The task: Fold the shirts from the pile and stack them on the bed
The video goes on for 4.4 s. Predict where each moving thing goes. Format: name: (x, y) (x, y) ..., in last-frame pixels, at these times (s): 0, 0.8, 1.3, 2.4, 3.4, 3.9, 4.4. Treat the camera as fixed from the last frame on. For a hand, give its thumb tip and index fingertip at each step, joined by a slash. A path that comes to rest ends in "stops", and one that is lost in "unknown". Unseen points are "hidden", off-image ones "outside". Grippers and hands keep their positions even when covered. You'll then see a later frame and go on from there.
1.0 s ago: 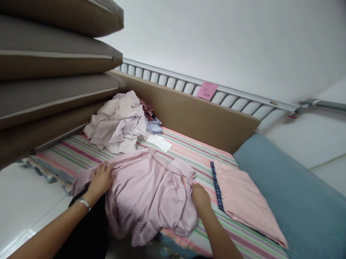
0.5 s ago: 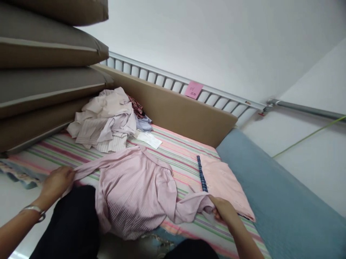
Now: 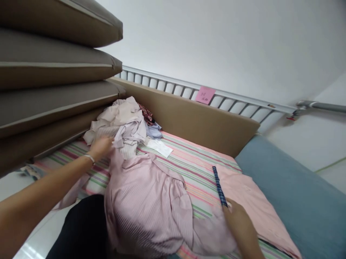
light pink striped long-sleeve shirt: (147, 204) (157, 193) (156, 198) (159, 196) (161, 198) (154, 202) (149, 203)
right hand: (225, 205)/(223, 202) (197, 175)/(193, 171) (192, 193)/(193, 193) (180, 184)/(183, 179) (183, 184)/(185, 179) unknown

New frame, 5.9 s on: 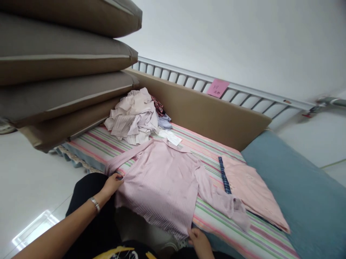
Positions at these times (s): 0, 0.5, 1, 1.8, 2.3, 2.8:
light pink striped long-sleeve shirt: (161, 183) (164, 177) (163, 178) (170, 172) (167, 175) (163, 177)
left hand: (124, 179)/(123, 178) (112, 167)/(113, 164) (119, 151)/(116, 152) (145, 141)/(142, 144) (138, 165)/(140, 158) (133, 169)/(132, 168)
right hand: (186, 229)/(191, 240) (174, 209)/(173, 211) unknown

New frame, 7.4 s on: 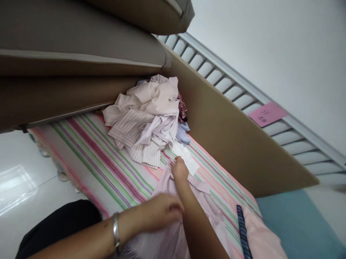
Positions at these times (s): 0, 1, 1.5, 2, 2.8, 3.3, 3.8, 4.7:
light pink striped long-sleeve shirt: (176, 227) (179, 235) (181, 238) (185, 247) (191, 253) outside (187, 251) outside
left hand: (179, 214)/(185, 218) (171, 167)/(175, 166) (175, 173)/(175, 168) (175, 190)/(176, 180) (172, 193)/(174, 181) (172, 193)/(174, 180) (172, 184)/(174, 180) unknown
right hand: (173, 163)/(175, 159) outside unknown

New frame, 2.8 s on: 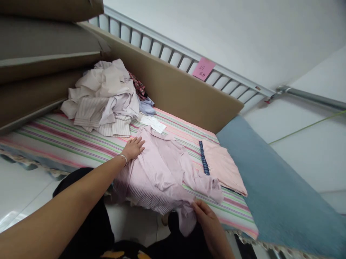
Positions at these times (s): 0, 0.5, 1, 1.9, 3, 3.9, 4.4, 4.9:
light pink striped long-sleeve shirt: (158, 169) (157, 169) (156, 170) (152, 173) (153, 179) (152, 175) (152, 173) (152, 171)
right hand: (192, 202)/(191, 207) (154, 218)/(153, 224) (114, 224)/(109, 227) (123, 190)/(122, 189) (123, 221)/(122, 207) (137, 190)/(134, 189) (138, 189)/(134, 189) (140, 188)/(136, 189)

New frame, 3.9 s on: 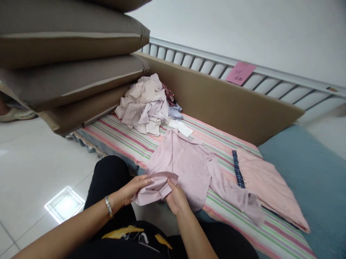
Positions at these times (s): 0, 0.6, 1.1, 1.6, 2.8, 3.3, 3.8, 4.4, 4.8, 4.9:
right hand: (166, 177)/(163, 176) (166, 176)/(162, 177) (168, 177)/(164, 178) (165, 178)/(159, 178) (154, 197)/(154, 200) (164, 201)/(163, 201) (165, 192)/(162, 195) (161, 192)/(161, 196) (158, 199)/(158, 200) (163, 198)/(159, 198)

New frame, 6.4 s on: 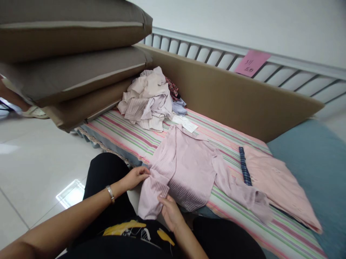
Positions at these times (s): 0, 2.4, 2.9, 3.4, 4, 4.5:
light pink striped long-sleeve shirt: (183, 165) (183, 163) (179, 164) (186, 166) (193, 168) (189, 169)
right hand: (158, 196)/(157, 192) (247, 208)/(248, 204) (259, 205)/(258, 206) (303, 176)/(302, 177) (224, 166)/(217, 162) (200, 203)/(198, 206)

